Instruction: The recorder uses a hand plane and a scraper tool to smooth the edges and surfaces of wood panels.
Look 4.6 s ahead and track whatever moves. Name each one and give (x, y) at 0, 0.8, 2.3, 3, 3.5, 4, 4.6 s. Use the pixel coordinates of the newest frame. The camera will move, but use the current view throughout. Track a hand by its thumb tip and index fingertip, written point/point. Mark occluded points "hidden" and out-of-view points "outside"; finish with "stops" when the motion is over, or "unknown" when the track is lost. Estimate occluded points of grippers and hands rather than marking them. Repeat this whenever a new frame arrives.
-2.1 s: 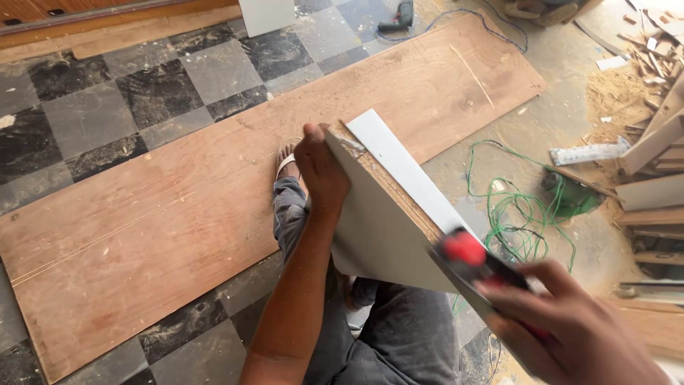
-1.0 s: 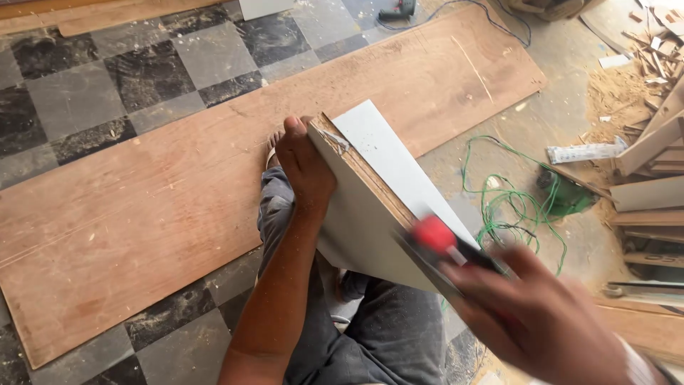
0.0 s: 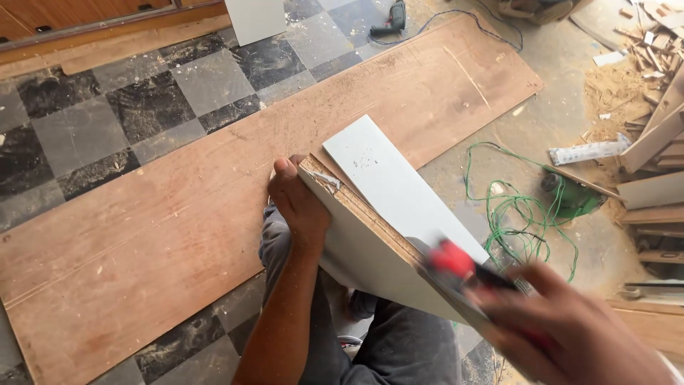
hand plane with red knob: (481, 289) (442, 271) (415, 220) (501, 303) (329, 169) (400, 258) (272, 144)
white laminated plywood panel: (366, 248) (351, 235) (359, 246) (370, 240) (379, 257) (337, 244) (360, 242)
left hand: (281, 162)/(316, 176) (268, 148)/(303, 166) (282, 155)/(322, 166) (300, 149)/(329, 169) (282, 161)/(306, 166) (260, 147)/(292, 170) (246, 144)/(279, 157)
right hand: (494, 338)/(475, 308) (453, 316)/(440, 290) (422, 258)/(417, 229) (544, 328)/(526, 301) (335, 198)/(341, 183) (409, 298)/(392, 263) (272, 175)/(273, 146)

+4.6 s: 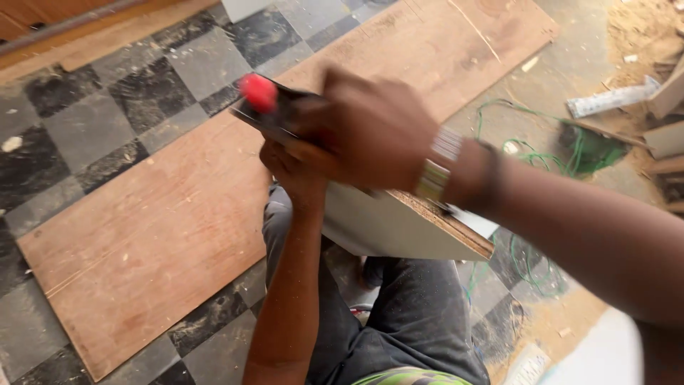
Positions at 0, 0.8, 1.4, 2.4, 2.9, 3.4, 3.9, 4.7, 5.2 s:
hand plane with red knob: (291, 123) (482, 259) (347, 164) (329, 162) (424, 221) (347, 175) (426, 204) (536, 274) (284, 90)
white laminated plywood panel: (385, 219) (352, 210) (361, 219) (372, 239) (355, 213) (374, 231) (374, 225) (391, 202) (397, 215)
left hand: (262, 123)/(297, 136) (255, 133)/(300, 133) (263, 126)/(295, 147) (270, 131)/(305, 142) (276, 127)/(311, 144) (274, 122)/(301, 145) (300, 136)/(340, 146) (304, 115)/(342, 134) (315, 113)/(331, 122)
right hand: (294, 155)/(292, 125) (488, 304)/(472, 267) (367, 201)/(364, 182) (347, 195)/(344, 172) (430, 265)/(418, 227) (370, 208)/(366, 189) (436, 253)/(426, 212) (550, 319)/(533, 281) (296, 114)/(297, 95)

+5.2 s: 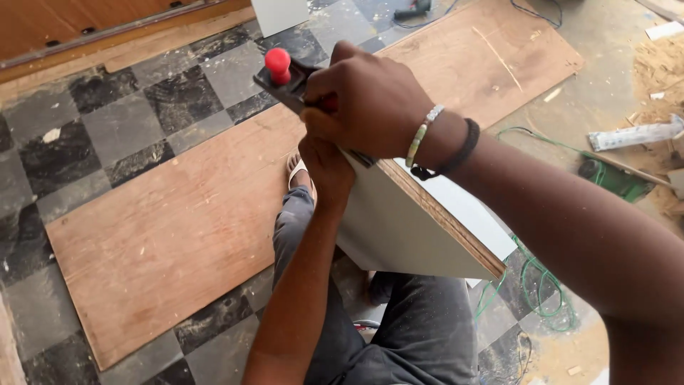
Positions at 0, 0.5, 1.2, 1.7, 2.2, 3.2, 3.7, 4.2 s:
hand plane with red knob: (303, 98) (546, 313) (391, 159) (390, 179) (399, 185) (459, 230) (313, 93) (518, 276)
white laminated plywood panel: (401, 225) (396, 220) (375, 208) (366, 221) (365, 220) (368, 204) (375, 202) (381, 200)
left hand: (330, 123)/(344, 133) (322, 123)/(362, 139) (305, 103)/(330, 130) (303, 116)/(337, 135) (307, 110)/(336, 135) (296, 114)/(325, 141) (293, 118)/(296, 118) (303, 107)/(339, 128)
right hand: (312, 120)/(315, 104) (551, 349)/(538, 316) (399, 197)/(395, 171) (397, 219)/(391, 194) (407, 229)/(398, 193) (463, 277)/(452, 237) (320, 115)/(325, 98) (525, 324)/(508, 291)

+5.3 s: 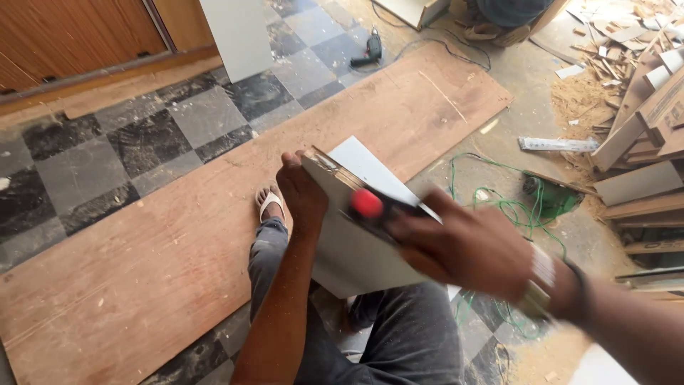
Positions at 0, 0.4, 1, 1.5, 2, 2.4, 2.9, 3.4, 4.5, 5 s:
hand plane with red knob: (392, 221) (397, 190) (383, 209) (380, 210) (378, 212) (377, 213) (378, 214) (377, 215) stops
white laminated plywood panel: (353, 246) (356, 231) (353, 231) (376, 224) (378, 222) (378, 226) (378, 228) (379, 230) (378, 231) (370, 234)
left hand: (289, 154)/(315, 172) (276, 156)/(296, 170) (249, 167)/(288, 177) (306, 156)/(300, 140) (310, 155)/(288, 151) (306, 159)/(290, 149) (305, 164)/(286, 160) (309, 165)/(291, 153) (312, 168)/(293, 153) (299, 175)/(276, 168)
right hand: (404, 257)/(394, 233) (410, 203)/(401, 188) (396, 199)/(375, 205) (393, 200)/(374, 206) (389, 202)/(370, 213) (390, 202)/(370, 209) (389, 203)/(370, 211) stops

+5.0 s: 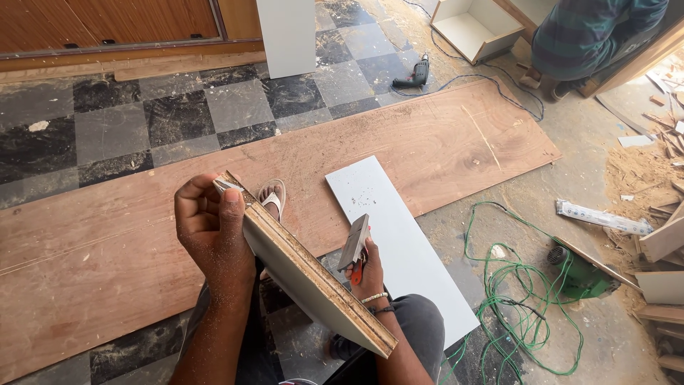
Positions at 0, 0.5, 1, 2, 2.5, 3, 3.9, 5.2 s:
hand plane with red knob: (354, 246) (352, 247) (364, 250) (403, 290) (256, 194) (378, 316) (394, 335) (262, 211)
white laminated plywood panel: (302, 273) (304, 270) (308, 272) (303, 242) (291, 262) (293, 261) (304, 268) (320, 292)
left hand: (233, 190)/(214, 177) (236, 184)/(224, 167) (249, 180)/(236, 168) (226, 153)/(265, 181) (236, 162)/(267, 182) (223, 176)/(263, 181) (252, 195)/(257, 185) (230, 185)/(260, 189)
right hand: (369, 238)/(352, 245) (365, 238)/(349, 247) (376, 252)/(357, 257) (397, 347)/(400, 295) (256, 227)/(260, 199) (381, 378)/(375, 328) outside/(391, 342) (271, 247)/(266, 215)

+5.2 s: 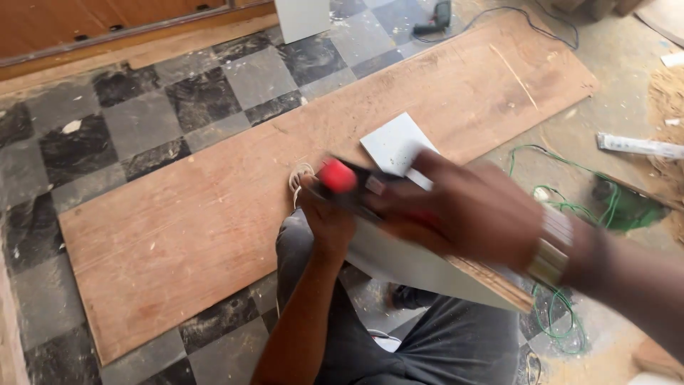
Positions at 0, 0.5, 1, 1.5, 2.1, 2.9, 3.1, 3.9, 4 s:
hand plane with red knob: (369, 198) (540, 315) (345, 164) (543, 319) (448, 240) (377, 201) (504, 259) (288, 204) (364, 230)
white laminated plywood panel: (411, 262) (396, 242) (406, 246) (403, 243) (388, 236) (378, 238) (381, 233) (389, 263) (377, 262)
left hand: (301, 169)/(331, 169) (296, 171)/(332, 170) (298, 172)/(329, 161) (301, 173)/(325, 165) (303, 164)/(319, 164) (297, 156)/(318, 166) (293, 172)/(323, 184) (312, 192)/(305, 176) (304, 188)/(310, 174)
right hand: (389, 233)/(370, 201) (568, 362)/(544, 322) (367, 199)/(362, 176) (567, 370)/(542, 333) (462, 285)/(439, 250) (391, 239)/(383, 206) (517, 306)/(501, 265) (310, 237)/(299, 204) (383, 269)/(362, 229)

